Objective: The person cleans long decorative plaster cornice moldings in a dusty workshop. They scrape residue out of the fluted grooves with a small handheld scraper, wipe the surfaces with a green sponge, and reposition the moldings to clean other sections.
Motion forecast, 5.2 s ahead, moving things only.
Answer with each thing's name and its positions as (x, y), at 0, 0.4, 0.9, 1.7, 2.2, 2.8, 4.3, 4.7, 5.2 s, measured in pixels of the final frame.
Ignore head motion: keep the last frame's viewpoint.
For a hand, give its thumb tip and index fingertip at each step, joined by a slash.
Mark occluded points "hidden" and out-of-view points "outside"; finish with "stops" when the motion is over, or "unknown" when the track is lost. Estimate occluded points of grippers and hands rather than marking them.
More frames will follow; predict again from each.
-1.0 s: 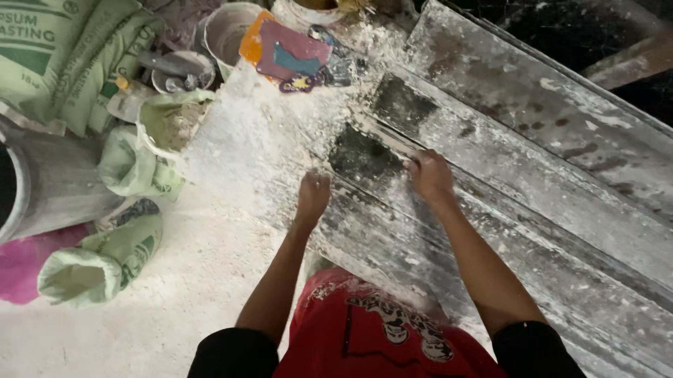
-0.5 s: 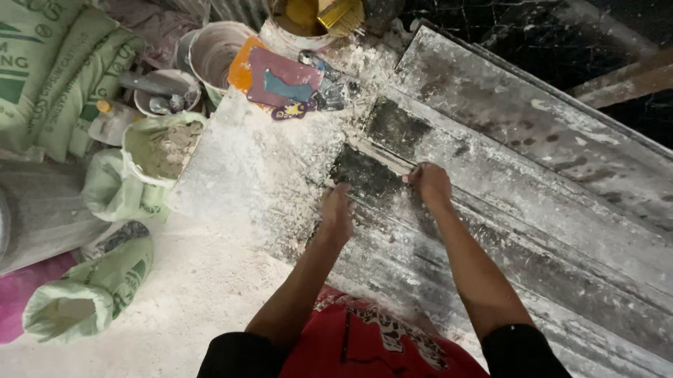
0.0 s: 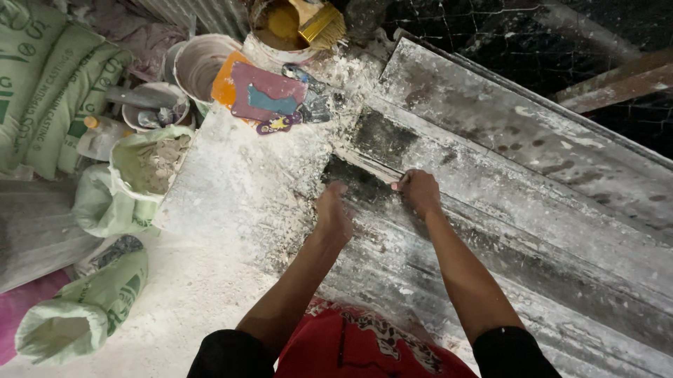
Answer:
long plaster-stained gray-green cornice mold: (515, 268) (514, 271) (538, 283) (615, 319) (655, 357) (669, 373) (658, 207) stops
long plaster-stained gray-green cornice mold: (526, 205) (526, 205) (526, 205) (526, 205) (526, 205) (526, 205) (526, 205) (505, 214) (515, 216)
left hand: (341, 188)/(343, 184) (335, 192)/(339, 192) (301, 202)/(305, 204) (519, 265)/(521, 252) (514, 300)/(517, 290) (539, 326)/(540, 324) (563, 208)/(564, 188) (541, 206)/(528, 184) (532, 208)/(530, 187)
right hand: (389, 185)/(402, 186) (390, 186)/(401, 185) (511, 260)/(519, 256) (614, 304)/(624, 297) (611, 348)/(617, 349) outside (639, 250)/(642, 243) (620, 233)/(620, 229) (636, 243)/(631, 241)

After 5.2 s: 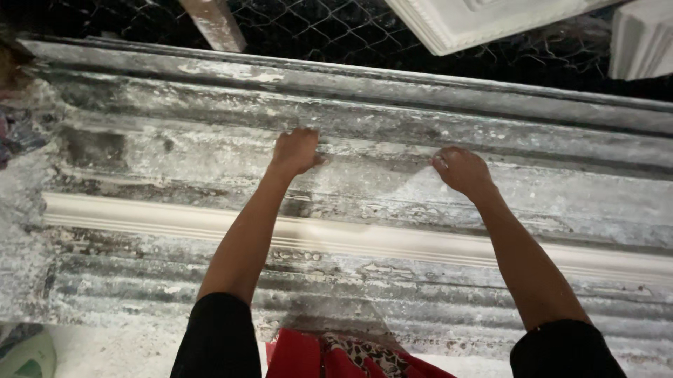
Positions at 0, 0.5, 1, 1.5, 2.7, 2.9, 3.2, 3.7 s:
long plaster-stained gray-green cornice mold: (373, 173) (386, 207) (416, 202) (421, 129) (436, 129) stops
long white plaster cornice: (368, 239) (368, 239) (368, 239) (368, 239) (368, 239) (418, 244) (436, 247) (439, 260)
left hand: (322, 161)/(313, 142) (306, 204)/(304, 194) (304, 188)/(300, 186) (306, 128)/(299, 115) (295, 159)/(269, 131) (279, 201)/(235, 194) (280, 204)/(225, 204) (256, 228)/(213, 234)
right hand: (435, 160)/(440, 160) (478, 217)/(489, 209) (619, 209)/(649, 220) (599, 141)/(621, 143) (541, 248)/(535, 253) (566, 241)/(583, 247) (587, 231)/(630, 249) (602, 266)/(643, 276)

